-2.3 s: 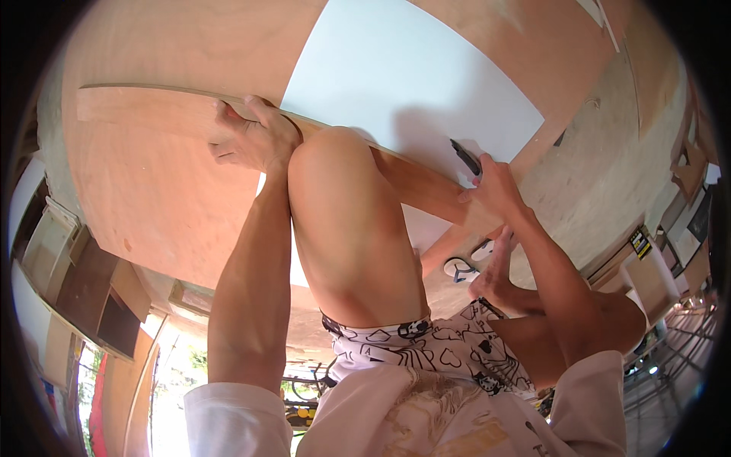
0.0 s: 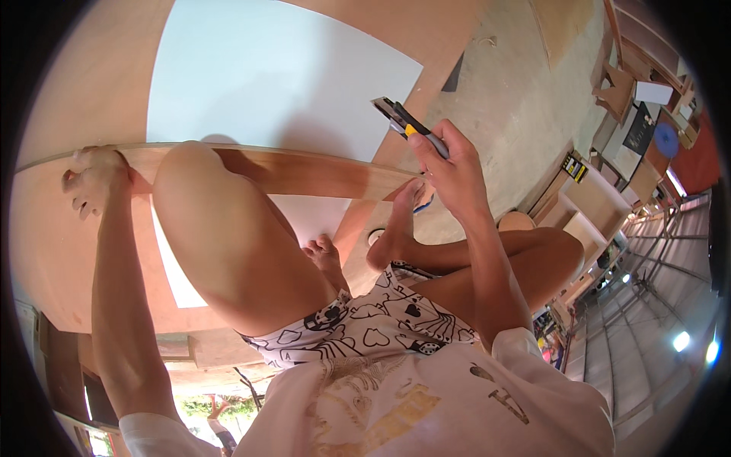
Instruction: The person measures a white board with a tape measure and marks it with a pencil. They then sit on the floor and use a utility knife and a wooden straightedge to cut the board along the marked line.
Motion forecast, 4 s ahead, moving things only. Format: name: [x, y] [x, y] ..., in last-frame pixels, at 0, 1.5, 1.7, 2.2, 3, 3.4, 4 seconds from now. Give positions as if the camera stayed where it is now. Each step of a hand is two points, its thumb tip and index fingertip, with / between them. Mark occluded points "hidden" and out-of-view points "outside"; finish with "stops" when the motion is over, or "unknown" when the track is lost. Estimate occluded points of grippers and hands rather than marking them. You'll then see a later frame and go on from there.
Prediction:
black and yellow utility knife: [411, 127] [181, 135] [183, 135] [182, 134] [191, 137] [197, 137] [249, 142]
right hand: [411, 137]/[428, 154] [193, 144]/[210, 131] [195, 145]/[212, 130] [211, 139]/[211, 129] [214, 142]/[218, 134] [223, 147]/[224, 136] [279, 148]/[276, 142]

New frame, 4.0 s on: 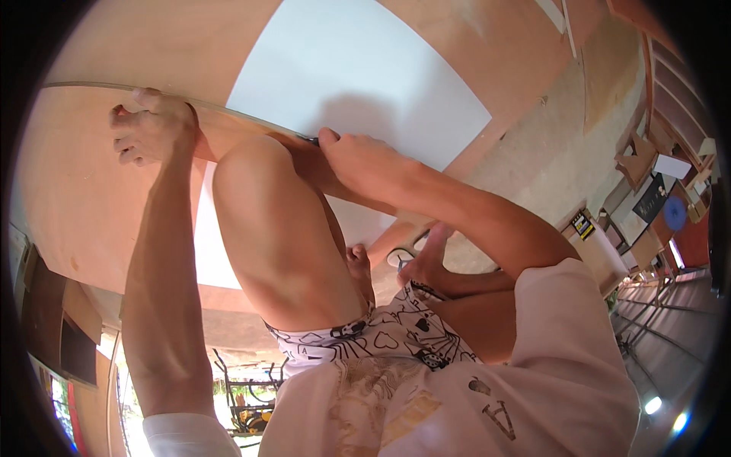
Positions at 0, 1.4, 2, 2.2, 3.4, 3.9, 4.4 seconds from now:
black and yellow utility knife: [315, 142] [428, 193] [255, 113] [251, 119] [253, 123] [341, 156] [423, 195]
right hand: [343, 156]/[341, 150] [445, 214]/[446, 200] [269, 131]/[289, 123] [261, 136]/[279, 125] [289, 137]/[292, 133] [366, 170]/[365, 164] [435, 209]/[435, 198]

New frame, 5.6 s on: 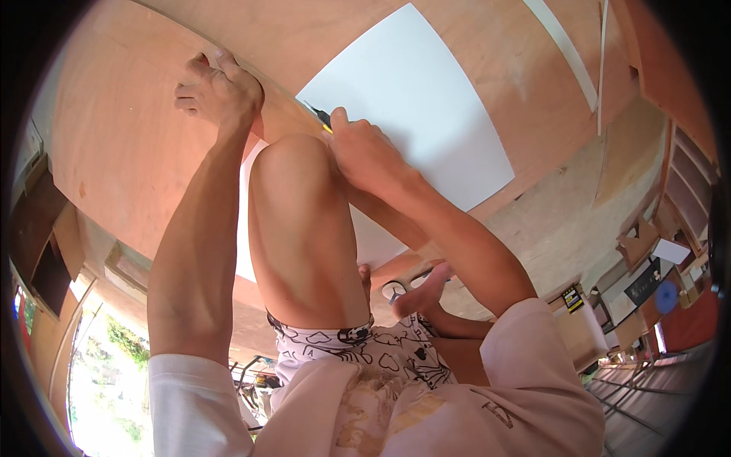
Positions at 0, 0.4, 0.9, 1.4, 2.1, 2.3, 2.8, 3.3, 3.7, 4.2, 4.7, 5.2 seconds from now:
black and yellow utility knife: [323, 118] [315, 114] [311, 112] [342, 142] [413, 208] [436, 233] [452, 246] [480, 164] [493, 104] [532, 140] [319, 113] [311, 108]
right hand: [326, 135]/[346, 137] [319, 130]/[337, 130] [326, 129]/[335, 130] [362, 160]/[365, 158] [426, 225]/[430, 219] [444, 245]/[447, 236] [456, 255]/[458, 246] [475, 175]/[482, 160] [484, 114]/[491, 112] [514, 149]/[520, 136] [325, 116]/[346, 147] [316, 109]/[349, 142]

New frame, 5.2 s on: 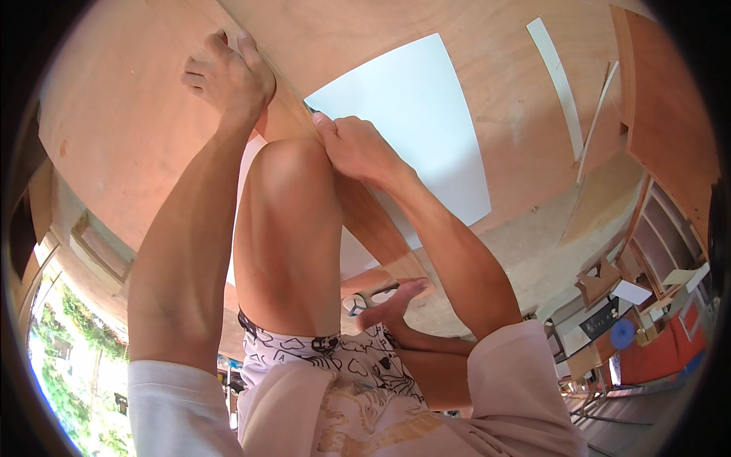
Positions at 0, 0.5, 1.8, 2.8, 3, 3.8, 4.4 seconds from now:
black and yellow utility knife: [315, 113] [312, 114] [338, 151] [421, 258] [420, 256] [320, 117] [342, 155]
left hand: [247, 37]/[219, 40] [246, 35]/[218, 38] [242, 33]/[209, 38] [232, 31]/[201, 39] [234, 33]/[205, 43] [248, 37]/[223, 39] [243, 34]/[218, 38]
right hand: [320, 116]/[344, 154] [318, 115]/[338, 154] [344, 161]/[357, 193] [418, 269]/[421, 281] [422, 258]/[417, 267] [320, 131]/[339, 140] [357, 178]/[361, 177]

